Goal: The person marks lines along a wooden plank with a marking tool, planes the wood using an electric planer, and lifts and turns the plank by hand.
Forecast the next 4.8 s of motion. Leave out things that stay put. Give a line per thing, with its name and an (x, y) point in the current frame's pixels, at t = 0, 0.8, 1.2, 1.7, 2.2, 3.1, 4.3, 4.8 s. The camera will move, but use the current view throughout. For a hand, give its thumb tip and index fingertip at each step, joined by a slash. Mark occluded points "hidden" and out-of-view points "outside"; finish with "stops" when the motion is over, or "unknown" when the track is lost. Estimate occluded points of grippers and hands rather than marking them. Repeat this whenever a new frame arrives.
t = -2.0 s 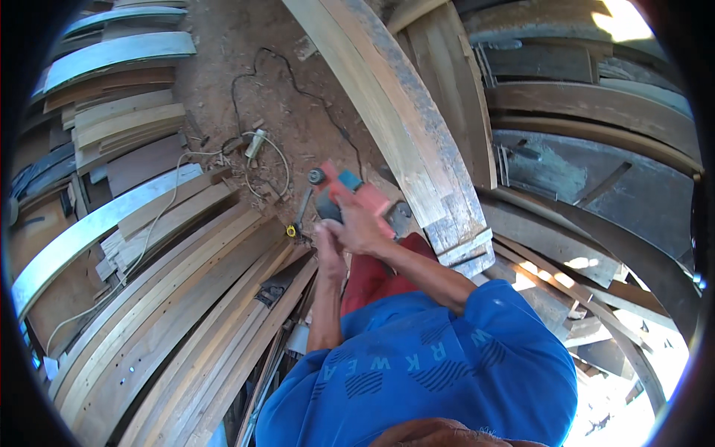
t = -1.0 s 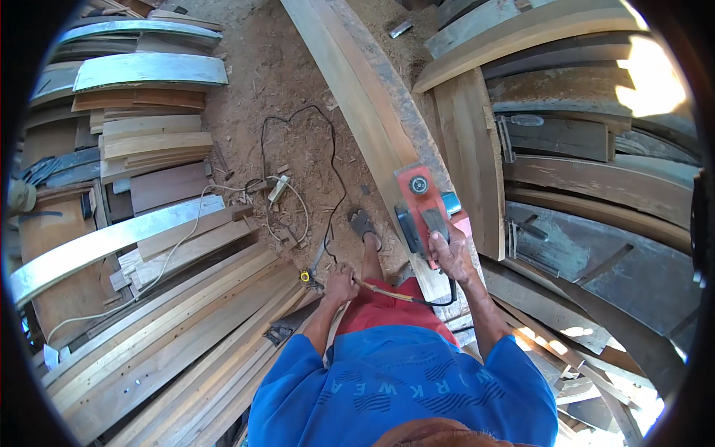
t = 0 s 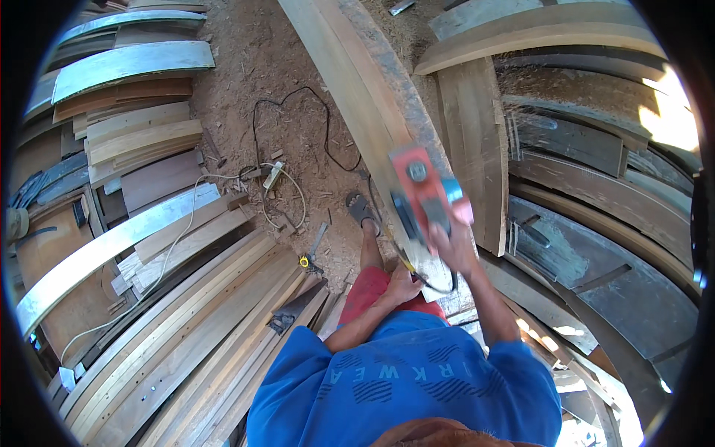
red electric planer: (426, 201) (341, 29) (338, 24) (437, 235) (381, 98) (454, 296) (433, 273) (435, 241)
long pale wooden plank: (366, 112) (360, 94) (366, 105) (386, 157) stops
black planer power cord: (341, 165) (310, 91) (310, 91) (341, 151) (346, 169) (374, 196) (375, 201) (365, 199)
left hand: (424, 276)/(413, 253) (389, 186)/(374, 181) (385, 183)/(379, 185) (349, 222)/(366, 215) (334, 239)/(346, 238) (378, 277)/(383, 274) (360, 275)/(368, 278) (344, 272)/(352, 272)
right hand: (431, 221)/(431, 206) (328, 7)/(343, 29) (331, 5)/(338, 23) (442, 264)/(447, 234) (370, 82)/(380, 97) (458, 320)/(460, 297) (431, 301)/(436, 277) (436, 257)/(434, 235)

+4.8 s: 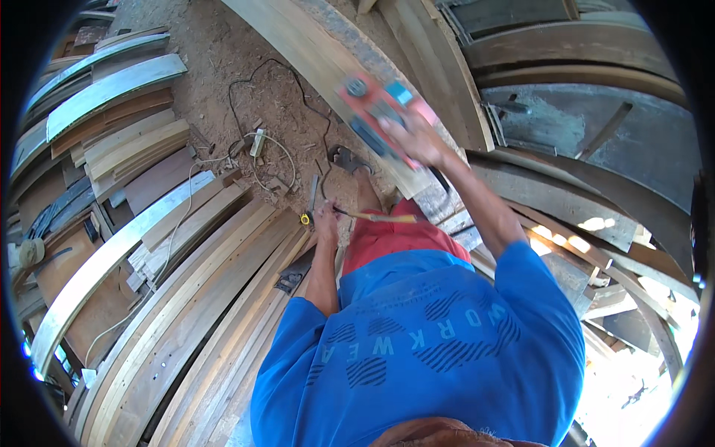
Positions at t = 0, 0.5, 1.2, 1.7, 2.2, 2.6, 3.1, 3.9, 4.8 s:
red electric planer: (382, 114) (406, 139) outside outside (344, 82) (267, 23) (338, 60) (299, 10) (428, 179)
long pale wooden plank: (330, 76) (330, 76) (307, 42) (308, 40) (312, 49) stops
black planer power cord: (326, 117) (312, 96) (273, 64) (273, 64) (282, 77) (290, 84) (298, 87) (300, 85) (232, 93)
left hand: (327, 199)/(336, 199) (340, 175)/(350, 174) (328, 92)/(318, 102) (361, 84)/(319, 88) (318, 138)/(327, 130) (306, 155)/(314, 151) (329, 169)/(339, 169) (326, 164)/(336, 164) (351, 149)/(371, 147)
right hand: (381, 123)/(385, 115) (412, 157)/(417, 148) outside outside (346, 102)/(355, 88) (253, 22)/(270, 22) (338, 69)/(344, 62) (280, 3)/(299, 14) (432, 204)/(434, 181)

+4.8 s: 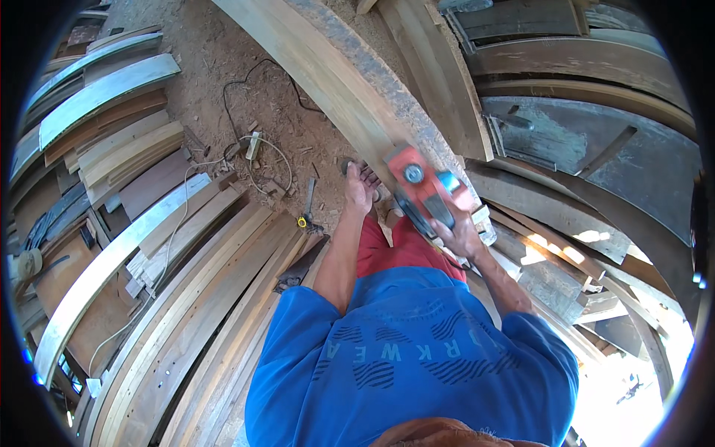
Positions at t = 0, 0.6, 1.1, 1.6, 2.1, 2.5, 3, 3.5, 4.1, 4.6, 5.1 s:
red electric planer: (428, 196) (421, 124) (461, 182) (453, 186) (451, 181) (451, 179) (454, 180) (452, 180) (459, 197) (460, 198) (416, 164)
long pale wooden plank: (330, 84) (333, 88) (314, 105) (285, 100) (191, 83) (160, 9) (155, 32) (239, 75) (293, 73) (307, 72) (291, 58)
left hand: (351, 161)/(370, 157) (396, 181)/(393, 181) (365, 181)/(364, 177) (354, 214)/(376, 194) (181, 330)/(279, 396) (96, 416)/outside (111, 414)/outside (324, 233)/(359, 198) (355, 179)/(375, 180) (409, 218)/(406, 208) (344, 224)/(341, 218)
right hand: (431, 222)/(434, 198) (431, 127)/(429, 137) (462, 193)/(463, 197) (457, 194)/(459, 202) (454, 182)/(457, 193) (455, 175)/(457, 184) (455, 176)/(456, 184) (453, 191)/(458, 194) (455, 207)/(459, 198) (462, 229)/(468, 209) (418, 162)/(417, 171)

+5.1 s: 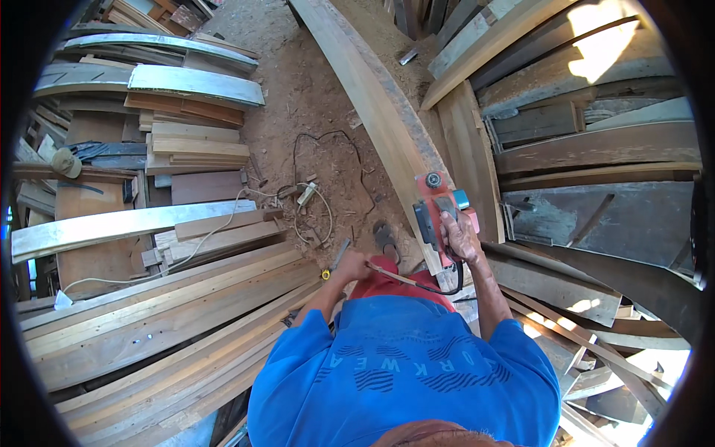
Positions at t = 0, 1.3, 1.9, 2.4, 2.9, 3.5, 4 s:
red electric planer: (442, 216) (334, 31) (367, 84) (327, 29) (375, 108) (340, 55) (390, 113)
long pale wooden plank: (378, 123) (343, 67) (338, 51) (341, 58) (349, 65) stops
black planer power cord: (362, 173) (348, 150) (348, 150) (348, 150) (348, 150) (357, 162) (347, 150)
left hand: (371, 270)/(369, 265) (393, 155)/(381, 157) (376, 155)/(387, 157) (383, 154)/(378, 157) (357, 172)/(377, 170) (346, 186)/(357, 187) (335, 113)/(343, 114)
right hand: (445, 212)/(442, 223) (329, 17)/(336, 26) (366, 89)/(369, 95) (321, 19)/(329, 29) (371, 114)/(376, 119) (327, 50)/(338, 61) (391, 119)/(397, 119)

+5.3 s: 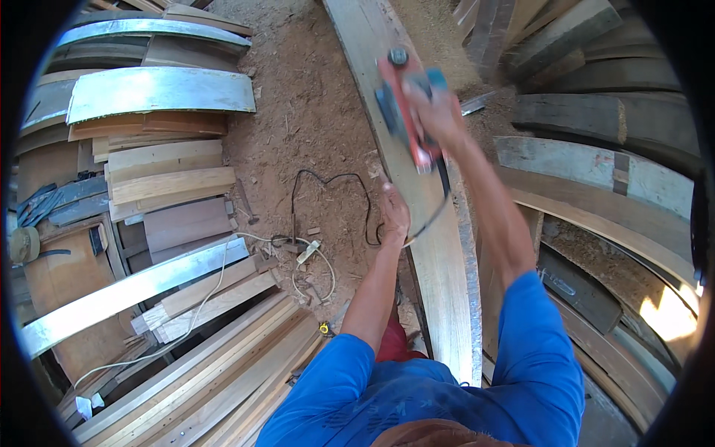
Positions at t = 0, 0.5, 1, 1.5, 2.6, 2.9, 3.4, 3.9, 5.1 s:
red electric planer: (409, 106) (395, 88) (392, 74) (457, 222) (500, 390) (492, 412) (485, 399) (464, 398) (450, 401)
long pale wooden plank: (422, 190) (416, 176) (420, 182) (423, 170) (455, 304) (459, 342) (453, 350) stops
left hand: (390, 183)/(376, 170) (398, 183)/(384, 169) (398, 180)/(388, 168) (386, 178)/(377, 164) (462, 353)/(477, 337) (449, 368)/(462, 353) (442, 360)/(457, 351) (393, 386)/(388, 376) (389, 379)/(388, 374)
right hand: (407, 89)/(417, 113) (392, 64)/(405, 91) (396, 49)/(406, 73) (457, 245)/(459, 234) (504, 396)/(498, 390) (497, 417)/(489, 412) (486, 409)/(479, 405) (460, 414)/(465, 398) (445, 420)/(452, 404)

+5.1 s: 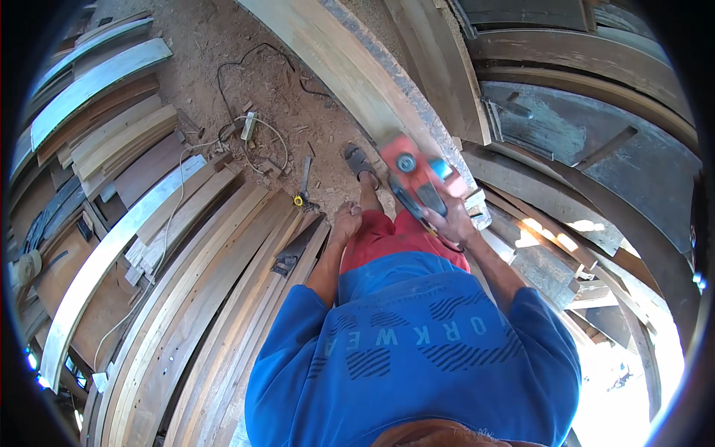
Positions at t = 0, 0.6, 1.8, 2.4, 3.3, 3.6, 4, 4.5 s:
red electric planer: (419, 182) (457, 117) (465, 172) (459, 175) (399, 168) (352, 103) (385, 150) (370, 158)
long pale wooden plank: (344, 76) (344, 76) (325, 86) (331, 87) (337, 94) (337, 99) (339, 95) (334, 91)
left hand: (356, 208)/(357, 206) (377, 146)/(355, 124) (385, 152)/(365, 151) (394, 153)/(348, 147) (349, 161)/(371, 152) (346, 162)/(369, 152) (347, 166)/(376, 162) (336, 170)/(366, 160)
right hand: (426, 216)/(428, 191) (462, 125)/(460, 137) (469, 182)/(468, 188) (462, 185)/(461, 191) (408, 196)/(412, 175) (341, 111)/(358, 104) (384, 173)/(388, 159) (372, 181)/(379, 163)

